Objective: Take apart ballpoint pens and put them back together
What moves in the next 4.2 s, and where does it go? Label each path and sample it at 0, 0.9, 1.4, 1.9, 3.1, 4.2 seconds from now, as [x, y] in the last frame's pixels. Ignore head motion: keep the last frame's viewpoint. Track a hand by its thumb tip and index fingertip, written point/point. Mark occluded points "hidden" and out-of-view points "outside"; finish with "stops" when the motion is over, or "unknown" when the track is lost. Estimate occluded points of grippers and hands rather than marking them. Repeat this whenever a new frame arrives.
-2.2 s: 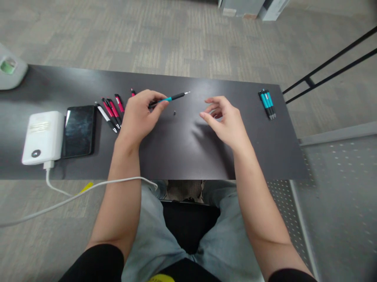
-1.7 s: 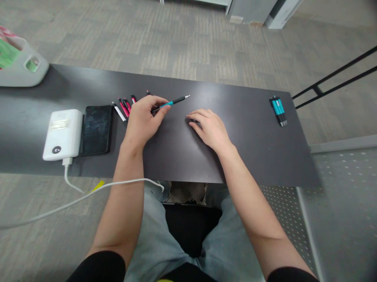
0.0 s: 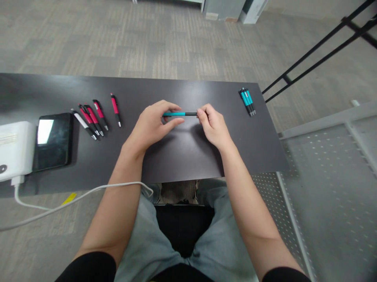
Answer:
teal ballpoint pen: [180, 114] [180, 116] [179, 117] [183, 116] [200, 106] [247, 100]
left hand: [183, 117]/[181, 114] [180, 117]/[179, 119] [180, 118]/[179, 120] [187, 120]/[182, 119] [184, 112]/[177, 110] [195, 123]/[192, 125]
right hand: [191, 108]/[199, 118] [190, 107]/[199, 119] [185, 107]/[198, 120] [175, 116]/[181, 112] [202, 101]/[205, 106] [248, 107]/[247, 109]

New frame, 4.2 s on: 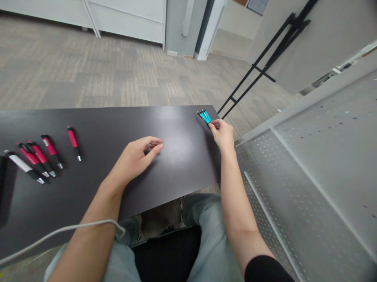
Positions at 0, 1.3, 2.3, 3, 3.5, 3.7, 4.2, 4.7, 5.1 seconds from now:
white ballpoint pen barrel: [24, 166] [24, 166] [24, 166] [24, 166] [24, 166] [26, 167] [65, 151] [155, 139] [164, 145]
black pen grip: [34, 175] [34, 175] [34, 175] [34, 175] [34, 175] [37, 175] [75, 167] [165, 138] [165, 131]
left hand: [164, 144]/[163, 146] [166, 146]/[165, 149] [153, 142]/[154, 143] [22, 156]/[21, 145] [48, 155]/[38, 145] [45, 155]/[20, 148] [88, 126]/[65, 119] [158, 138]/[144, 128] [163, 133]/[154, 129]
right hand: [209, 124]/[208, 125] [207, 127]/[204, 121] [207, 126]/[207, 118] [164, 142]/[163, 136] [164, 140]/[166, 133] [164, 140]/[166, 133] [159, 139]/[164, 137] [163, 130]/[170, 137] [155, 134]/[156, 138]

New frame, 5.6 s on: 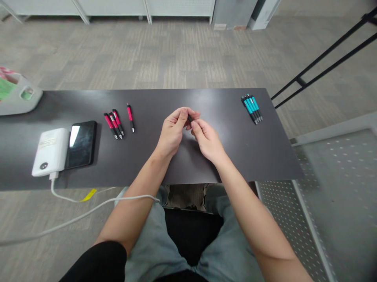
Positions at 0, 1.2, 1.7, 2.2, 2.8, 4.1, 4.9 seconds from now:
white ballpoint pen barrel: [192, 123] [191, 124] [194, 120] [185, 121] [184, 118] [190, 122] [188, 123]
small metal pen tip: hidden [174, 107] [165, 122] hidden hidden hidden hidden
black pen grip: [190, 119] [184, 116] [188, 112] [181, 111] [179, 111] [181, 112] [177, 110]
left hand: [191, 99]/[191, 114] [176, 95]/[175, 104] [165, 122]/[164, 120] [179, 108]/[179, 103] [185, 101]/[184, 108] [191, 105]/[180, 110] [186, 99]/[176, 107]
right hand: [187, 120]/[184, 130] [180, 122]/[187, 121] [185, 119]/[192, 124] [184, 115]/[185, 129] [181, 118]/[184, 127] [181, 116]/[185, 122] [179, 118]/[185, 124]

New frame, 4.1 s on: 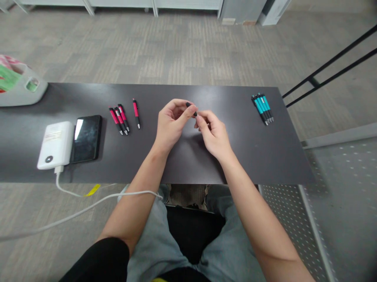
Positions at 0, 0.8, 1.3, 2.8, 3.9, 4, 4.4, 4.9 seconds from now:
white ballpoint pen barrel: [201, 121] [200, 121] [203, 124] [205, 125] [213, 124] [213, 124] [210, 125] [217, 121]
black pen grip: [191, 110] [188, 107] [167, 97] [175, 118] stops
small pen spring: hidden hidden [191, 111] [192, 115] [182, 118] hidden hidden hidden
thin white ink refill: hidden hidden [194, 115] [198, 119] [203, 117] [202, 117] [198, 119] [190, 114]
left hand: [202, 102]/[188, 107] [197, 95]/[184, 104] [167, 87]/[162, 90] [199, 115]/[193, 113] [184, 120]/[187, 114] [184, 121]/[187, 114] [194, 118]/[193, 117] [186, 118]/[183, 123]
right hand: [190, 114]/[193, 120] [188, 115]/[193, 122] [191, 118]/[196, 125] [192, 121]/[198, 126] [203, 121]/[205, 124] [202, 121]/[204, 124] [197, 123]/[200, 126] [205, 122]/[209, 121]

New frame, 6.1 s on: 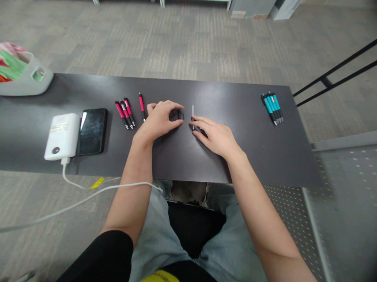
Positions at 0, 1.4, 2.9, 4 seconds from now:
white ballpoint pen barrel: hidden [215, 127] [214, 115] [210, 117]
left hand: [180, 120]/[185, 111] [174, 115]/[176, 109] [173, 114]/[175, 110] [193, 116]/[197, 113]
right hand: [195, 131]/[187, 125] [204, 122]/[203, 119] [210, 125]/[206, 115] [219, 126]/[214, 116]

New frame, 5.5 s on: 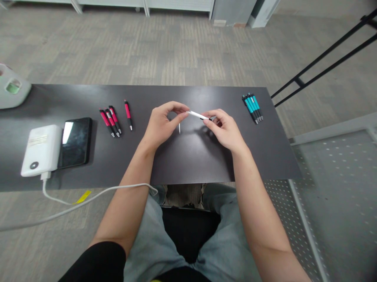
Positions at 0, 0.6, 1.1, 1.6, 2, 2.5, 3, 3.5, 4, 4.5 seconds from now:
white ballpoint pen barrel: [200, 116] [187, 112] [153, 106] [167, 112] [171, 116] [178, 121] [169, 118] [163, 118] [165, 118] [167, 116]
thin white ink refill: [180, 125] [180, 125] [188, 119] [193, 114] [191, 116] [198, 115] [187, 110] [177, 107] [180, 106] [182, 107]
left hand: [191, 113]/[186, 113] [191, 101]/[184, 105] [160, 92]/[158, 92] [175, 110]/[171, 111] [180, 116]/[178, 117] [191, 122]/[184, 121] [183, 119]/[178, 118] [175, 118]/[172, 117] [176, 115]/[173, 116] [182, 116]/[175, 116]
right hand: [201, 120]/[199, 117] [185, 125]/[185, 114] [186, 128]/[187, 127] [199, 119]/[200, 122] [200, 118]/[200, 119] [182, 119]/[190, 118] [171, 112]/[182, 115] [167, 109]/[174, 114] [167, 112]/[175, 112] [173, 110]/[180, 116]

